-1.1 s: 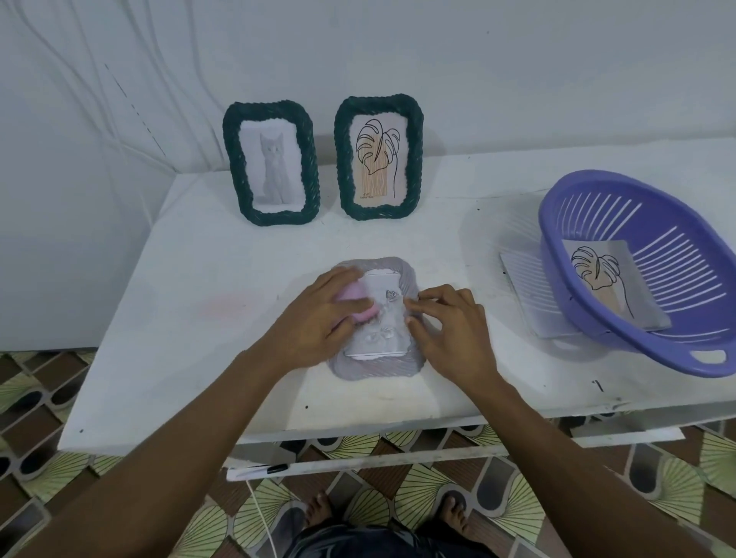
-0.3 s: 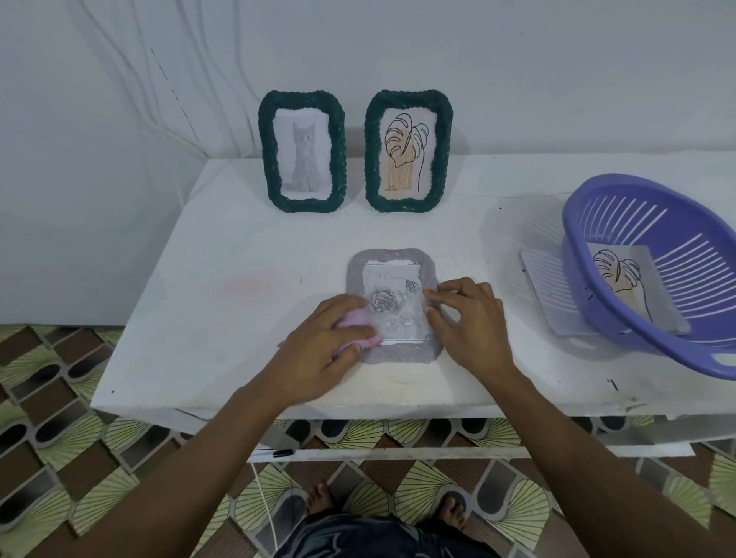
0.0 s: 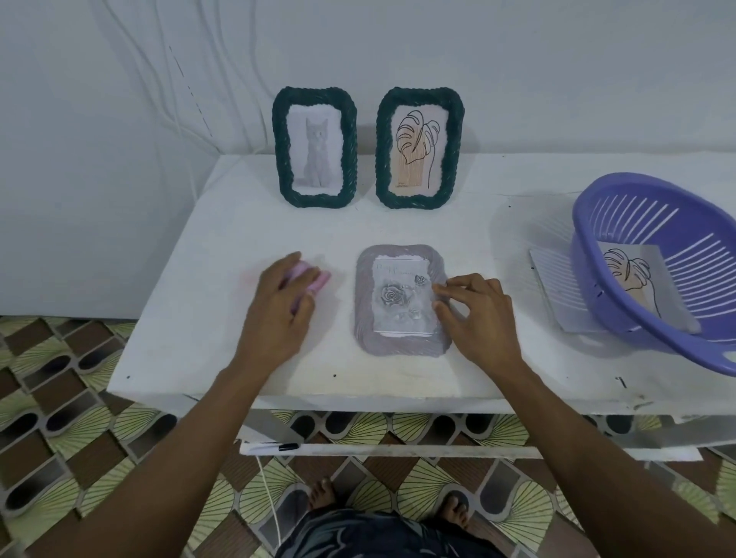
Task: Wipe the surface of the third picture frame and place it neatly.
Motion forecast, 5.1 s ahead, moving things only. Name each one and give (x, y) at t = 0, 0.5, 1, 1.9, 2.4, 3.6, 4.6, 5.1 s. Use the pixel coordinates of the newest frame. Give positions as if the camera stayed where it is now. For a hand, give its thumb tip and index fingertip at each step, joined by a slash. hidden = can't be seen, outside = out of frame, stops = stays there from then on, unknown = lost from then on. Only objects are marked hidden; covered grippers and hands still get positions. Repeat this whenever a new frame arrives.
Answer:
gray picture frame with rose drawing: (401, 300) (401, 300) (403, 300) (508, 157) (518, 146) (521, 151) stops
pink cloth: (306, 284) (267, 295) (243, 303) stops
white paper with gray print: (563, 289) (563, 289) (563, 289) (563, 289) (563, 289) (561, 280) (586, 277) (529, 218)
left hand: (310, 288)/(319, 271) (283, 310)/(263, 270) (386, 302)/(378, 274) (477, 167)/(500, 127) (493, 155)/(518, 122) (562, 284)/(547, 236) (552, 290)/(575, 241) (498, 229)/(519, 199)
right hand: (438, 303)/(435, 288) (440, 306)/(436, 290) (432, 300)/(431, 274) (556, 165)/(555, 132) (568, 149)/(562, 126) (575, 247)/(573, 216) (628, 258)/(628, 225) (614, 229)/(621, 202)

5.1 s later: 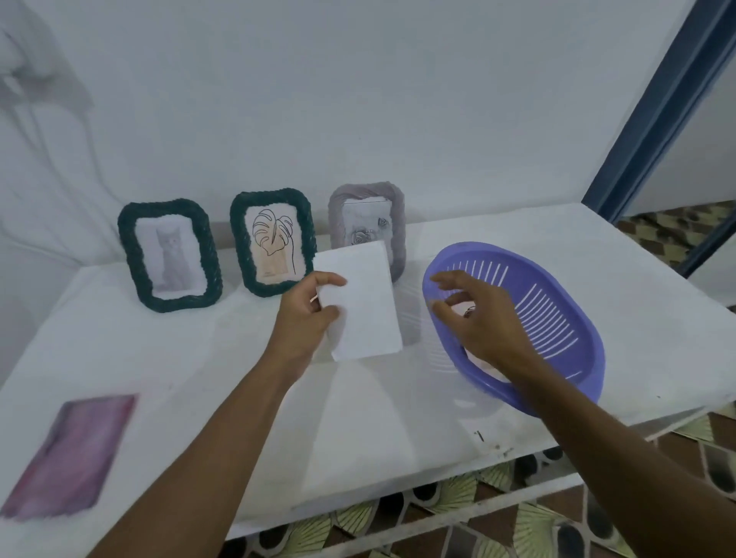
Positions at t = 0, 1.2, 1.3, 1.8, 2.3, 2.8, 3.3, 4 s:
white paper with gray print: (359, 300) (420, 286) (442, 289) (502, 333) (489, 340) (481, 344) (479, 350) (480, 337)
left hand: (339, 313)/(346, 285) (393, 286)/(411, 250) (417, 289)/(437, 255) (446, 311)/(447, 292) (443, 311)/(442, 291) (442, 311)/(441, 292) (448, 311)/(442, 294) (448, 313)/(444, 296)
right hand: (428, 300)/(432, 275) (438, 274)/(435, 258) (462, 276)/(459, 258) (515, 316)/(503, 300) (481, 329)/(492, 304) (453, 342)/(482, 295) (444, 320)/(479, 285) (460, 354)/(483, 302)

